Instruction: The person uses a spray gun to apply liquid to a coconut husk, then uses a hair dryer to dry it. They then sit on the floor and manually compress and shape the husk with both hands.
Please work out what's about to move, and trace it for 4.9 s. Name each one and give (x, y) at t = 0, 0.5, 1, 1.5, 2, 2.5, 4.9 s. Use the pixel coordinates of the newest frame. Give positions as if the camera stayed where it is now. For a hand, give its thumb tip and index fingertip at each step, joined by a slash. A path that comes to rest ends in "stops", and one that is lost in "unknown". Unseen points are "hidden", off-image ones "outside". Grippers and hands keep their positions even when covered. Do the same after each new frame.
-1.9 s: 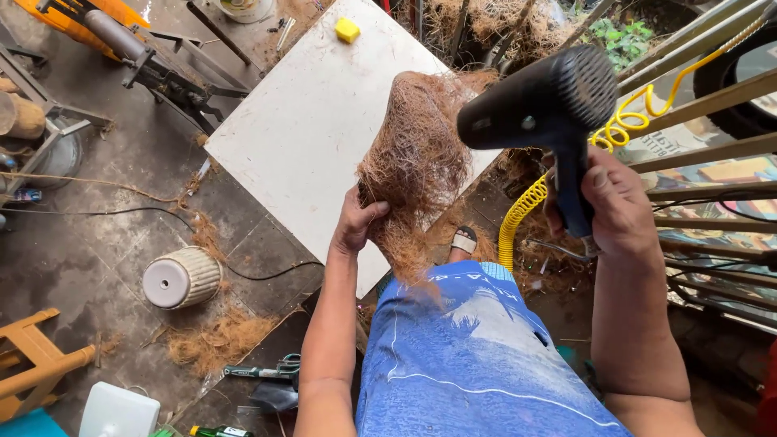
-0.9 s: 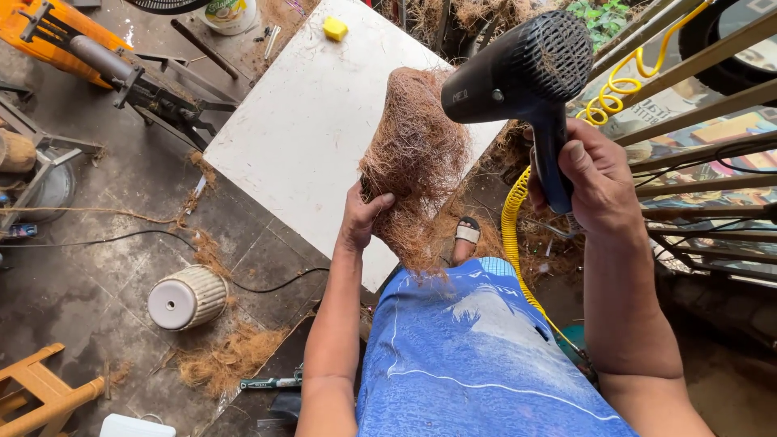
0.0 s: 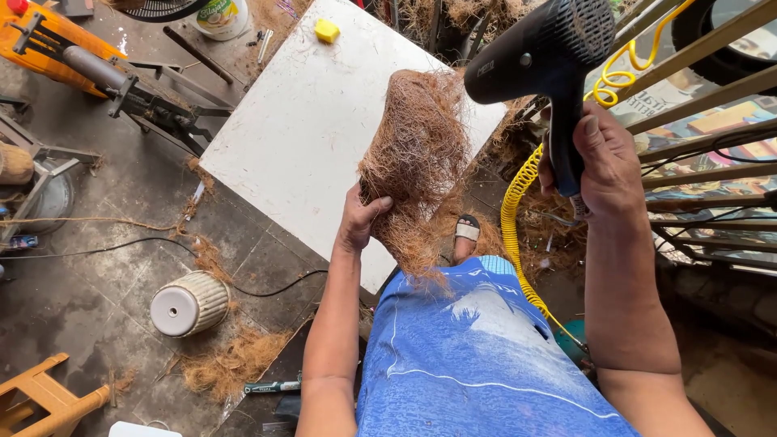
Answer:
black hair dryer: (554, 61) (545, 60) (491, 106) (533, 40) (543, 50) (534, 55) outside
brown coconut husk fiber form: (416, 158) (417, 159) (415, 150) (412, 163) (369, 164) (382, 174) (453, 105)
left hand: (388, 201)/(391, 172) (389, 201)/(391, 173) (396, 190)/(373, 155) (376, 206)/(387, 168) (353, 219)/(369, 187) (339, 229)/(356, 207) (439, 148)/(434, 120)
right hand: (585, 122)/(554, 126) (581, 122)/(542, 118) (534, 169)/(507, 151) (584, 75)/(530, 89) (587, 100)/(531, 106) (578, 98)/(534, 108) outside

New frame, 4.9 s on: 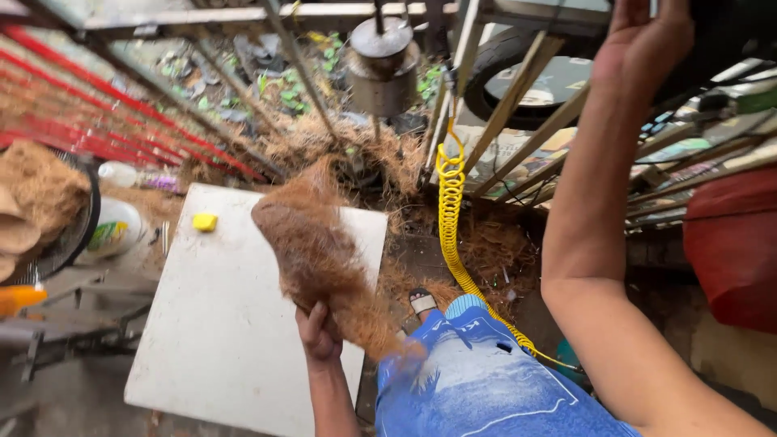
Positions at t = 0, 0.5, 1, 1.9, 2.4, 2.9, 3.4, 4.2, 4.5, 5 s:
black hair dryer: (704, 24) hidden hidden hidden hidden hidden (378, 222) (378, 212) (373, 211) (373, 208)
brown coconut husk fiber form: (318, 257) (314, 252) (289, 272) (345, 230) (378, 234) (364, 245) (331, 259) stops
left hand: (321, 303)/(310, 274) (337, 292)/(314, 283) (319, 303)/(304, 309) (358, 266)/(331, 251) (387, 266)/(352, 248) (363, 272)/(328, 273) (344, 284)/(315, 283) stops

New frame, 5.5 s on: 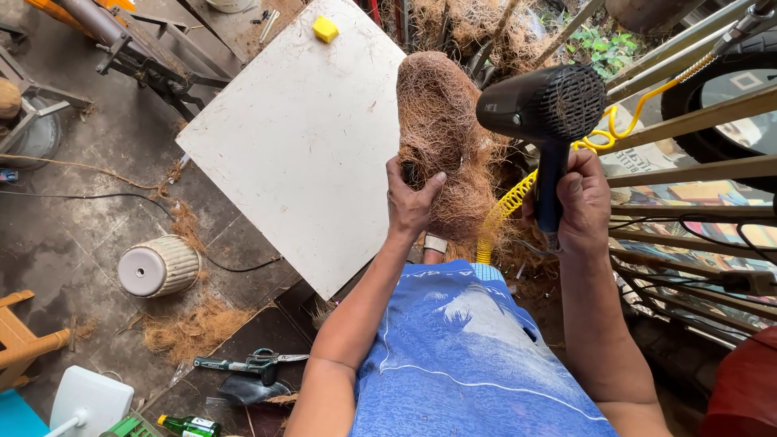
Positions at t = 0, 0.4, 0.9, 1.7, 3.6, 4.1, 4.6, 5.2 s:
brown coconut husk fiber form: (443, 146) (444, 146) (443, 149) (446, 151) (496, 164) (374, 187) (214, 275) (146, 388)
left hand: (443, 172)/(409, 155) (443, 177)/(409, 159) (443, 179)/(407, 160) (445, 184)/(408, 161) (476, 193)/(458, 150) (372, 226)/(364, 250) (218, 302)/(238, 293) (150, 408)/(177, 400)

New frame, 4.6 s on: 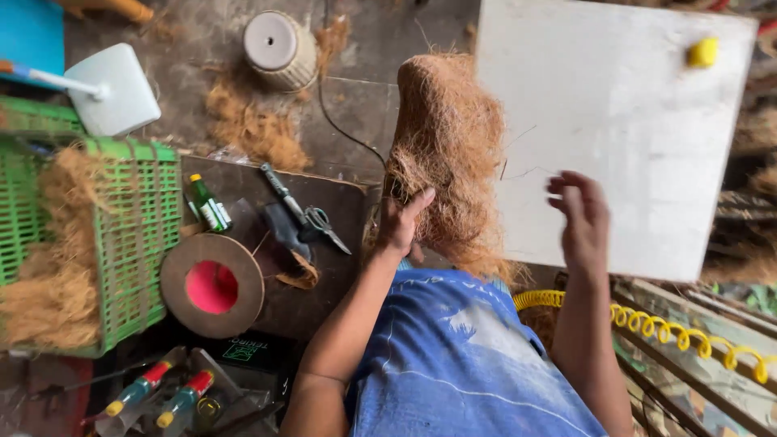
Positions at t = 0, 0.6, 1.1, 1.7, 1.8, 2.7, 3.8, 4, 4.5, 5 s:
brown coconut husk fiber form: (447, 160) (267, 170) (305, 22) outside outside (395, 34) (313, 89) (299, 82) stops
left hand: (436, 187)/(437, 189) (266, 192)/(274, 200) (280, 12)/(258, 13) outside outside (357, 10)/(375, 7) (318, 64)/(328, 79) (300, 53)/(312, 67) (294, 40)/(300, 56) (302, 53)/(309, 82)
right hand: (572, 185)/(568, 176) (410, 122)/(410, 117) (344, 29)/(357, 39) outside outside (365, 35)/(372, 51) (297, 111)/(304, 116) (284, 90)/(295, 101) (270, 92)/(281, 97) (240, 61)/(246, 67)

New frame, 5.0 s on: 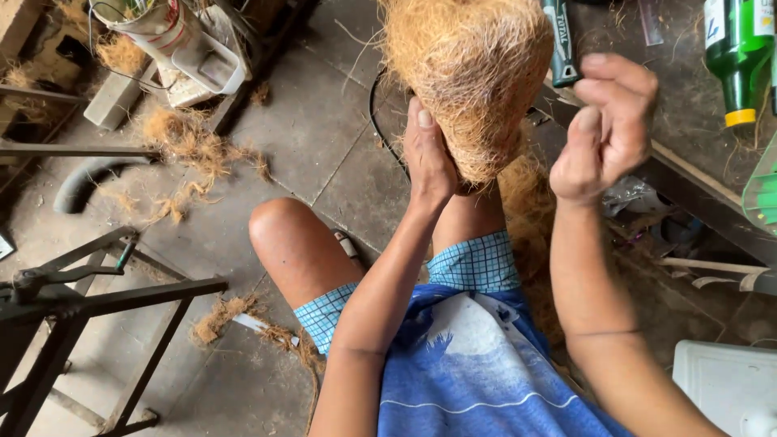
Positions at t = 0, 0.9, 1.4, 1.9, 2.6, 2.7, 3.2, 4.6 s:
brown coconut husk fiber form: (469, 75) (476, 74) (498, 82) (498, 94) (485, 110) (484, 113) (483, 110) (489, 103)
left hand: (422, 116)/(439, 86) (415, 125)/(401, 102) (475, 85)/(475, 5) (463, 68)/(479, 25) (448, 78)/(484, 70) (447, 81)/(486, 71) (465, 114)/(478, 23) (436, 72)/(473, 53)
right hand: (578, 107)/(570, 91) (536, 45)/(530, 27) (536, 59)/(524, 41) (536, 69)/(526, 52) (485, 99)/(485, 50) (481, 95)/(489, 51) (491, 100)/(481, 60) (529, 107)/(532, 48)

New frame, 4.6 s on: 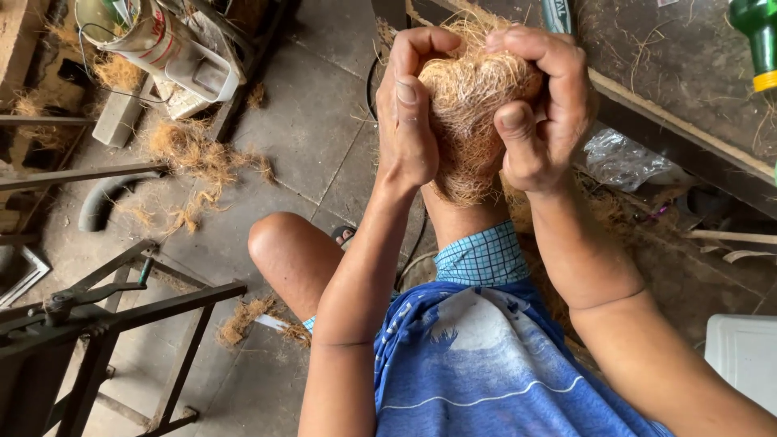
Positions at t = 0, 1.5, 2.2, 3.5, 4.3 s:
brown coconut husk fiber form: (469, 107) (460, 101) (458, 110) (467, 114) (457, 120)
left hand: (401, 86)/(450, 49) (385, 106)/(424, 77) (384, 111)/(429, 45) (436, 91)/(462, 61) (519, 101)/(436, 1)
right hand: (511, 110)/(512, 41) (482, 119)/(514, 37) (490, 122)/(475, 50) (486, 115)/(495, 61) (472, 121)/(444, 68)

